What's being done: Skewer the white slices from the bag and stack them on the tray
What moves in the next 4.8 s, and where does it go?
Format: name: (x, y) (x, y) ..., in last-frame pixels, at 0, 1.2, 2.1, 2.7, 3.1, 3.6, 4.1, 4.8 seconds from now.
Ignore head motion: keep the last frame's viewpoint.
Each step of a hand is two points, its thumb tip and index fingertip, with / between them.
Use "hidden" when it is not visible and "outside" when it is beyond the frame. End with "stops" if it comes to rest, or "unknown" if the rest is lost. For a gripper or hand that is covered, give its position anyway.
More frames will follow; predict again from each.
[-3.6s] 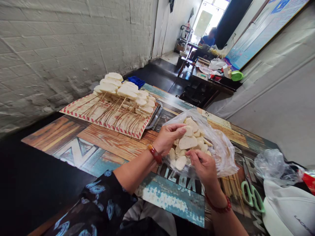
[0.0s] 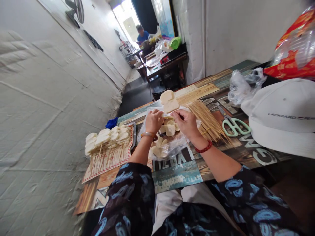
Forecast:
bamboo skewer with white slices: (171, 106) (157, 132) (158, 140) stops
white oval slice: hidden (143, 136) (137, 131) stops
left hand: (163, 118)/(164, 116) (139, 129)/(144, 129) (135, 133)/(138, 128) (135, 133)/(139, 129) (136, 133)/(139, 129) (136, 133)/(140, 129) (137, 134)/(142, 129) (137, 134)/(143, 128)
right hand: (173, 113)/(170, 117) (160, 137)/(162, 141) (162, 145)/(164, 147) (162, 143)/(165, 146) stops

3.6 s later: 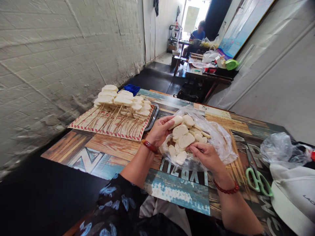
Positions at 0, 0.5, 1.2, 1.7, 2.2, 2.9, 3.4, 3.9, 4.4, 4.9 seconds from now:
left hand: (177, 122)/(177, 118) (178, 123)/(179, 119) (181, 124)/(183, 120) (184, 126)/(186, 121) (178, 123)/(181, 119) (180, 124)/(183, 121) (179, 122)/(179, 115) (179, 123)/(182, 118) (182, 124)/(185, 121) (182, 123)/(185, 120)

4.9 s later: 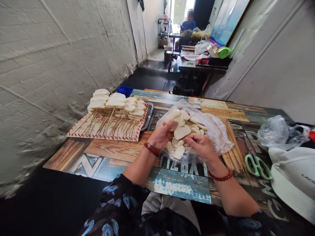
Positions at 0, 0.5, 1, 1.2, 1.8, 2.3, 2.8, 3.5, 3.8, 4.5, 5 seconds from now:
bamboo skewer with white slices: (182, 132) (179, 133) (178, 133) (178, 133) (179, 132) (179, 132) (176, 134) (179, 140) (178, 141) (173, 133) (173, 133)
white oval slice: (172, 116) (169, 118) (169, 116) (168, 118) (170, 115) (170, 116) (168, 118) (174, 124) (174, 124) (166, 116) (165, 116)
left hand: (174, 119)/(178, 115) (179, 121)/(176, 114) (181, 124)/(180, 117) (181, 124)/(178, 116) (184, 126)/(182, 123) (184, 125)/(180, 122) (159, 110)/(174, 114) (181, 130)/(180, 123) (182, 130)/(181, 124) (163, 112)/(173, 115) (166, 115)/(171, 114)
right hand: (184, 138)/(184, 143) (181, 140)/(180, 145) (180, 141)/(178, 145) (179, 142)/(177, 146) (179, 141)/(178, 146) (178, 141)/(177, 147) (178, 142)/(177, 147) (182, 141)/(182, 140) unknown

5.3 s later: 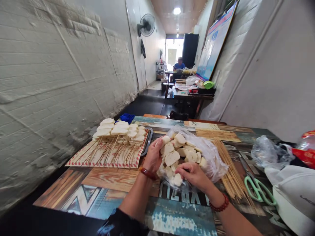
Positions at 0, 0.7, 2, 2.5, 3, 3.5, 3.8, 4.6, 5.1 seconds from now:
bamboo skewer with white slices: (172, 157) (172, 158) (138, 132) (136, 134) (136, 129) stops
white oval slice: (165, 140) (166, 141) (139, 124) (137, 126) (137, 123) stops
right hand: (177, 169)/(177, 177) (178, 169)/(178, 176) (128, 136)/(134, 142) (129, 140)/(131, 148) (154, 144)/(154, 151) (220, 154)/(214, 154) (236, 158)/(234, 156) (240, 161)/(239, 161) (240, 154)/(239, 155)

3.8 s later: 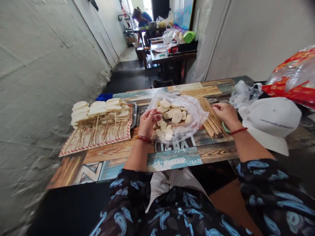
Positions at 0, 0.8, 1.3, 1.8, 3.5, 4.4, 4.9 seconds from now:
bare bamboo skewer: hidden (216, 107) (214, 101) (170, 104) (180, 100) (178, 100) (176, 97)
white oval slice: hidden hidden hidden hidden (155, 104) (166, 104) (166, 111)
left hand: (156, 110)/(156, 111) (162, 114)/(164, 114) (155, 113)/(155, 110) (151, 111)/(152, 107) (158, 107)/(154, 104) (166, 106)/(163, 103) (167, 113)/(164, 108)
right hand: (214, 109)/(212, 108) (217, 110)/(216, 111) (216, 103)/(215, 105) (174, 114)/(172, 109) (181, 105)/(179, 106) (181, 107)/(179, 107) (182, 109)/(176, 104)

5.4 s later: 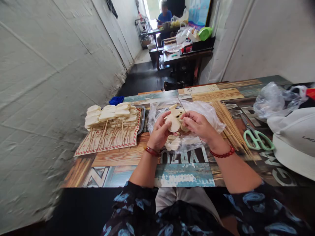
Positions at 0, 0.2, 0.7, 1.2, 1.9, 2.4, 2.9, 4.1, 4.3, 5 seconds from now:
bare bamboo skewer: (184, 109) (179, 112) (186, 112) (184, 113) (182, 132) (182, 134) (181, 134) (180, 133) (179, 132) (179, 136)
white oval slice: (173, 124) (172, 124) (177, 117) (166, 116) (164, 117) (164, 117) (164, 117) (166, 117) (167, 117) (165, 120)
left hand: (172, 122)/(171, 113) (176, 124)/(172, 111) (176, 123)/(173, 113) (164, 115)/(166, 115) (164, 114)/(164, 116) (163, 115)/(163, 115) (163, 115)/(163, 115) (165, 117)/(165, 115) (166, 118)/(166, 114) (160, 117)/(164, 113)
right hand: (183, 119)/(181, 120) (177, 123)/(178, 124) (180, 117)/(182, 117) (182, 118)/(177, 113) (182, 134)/(175, 130) (182, 136)/(176, 134) (182, 136)/(176, 133) (179, 136)/(175, 133) (179, 134)/(175, 133) (178, 135)/(176, 137)

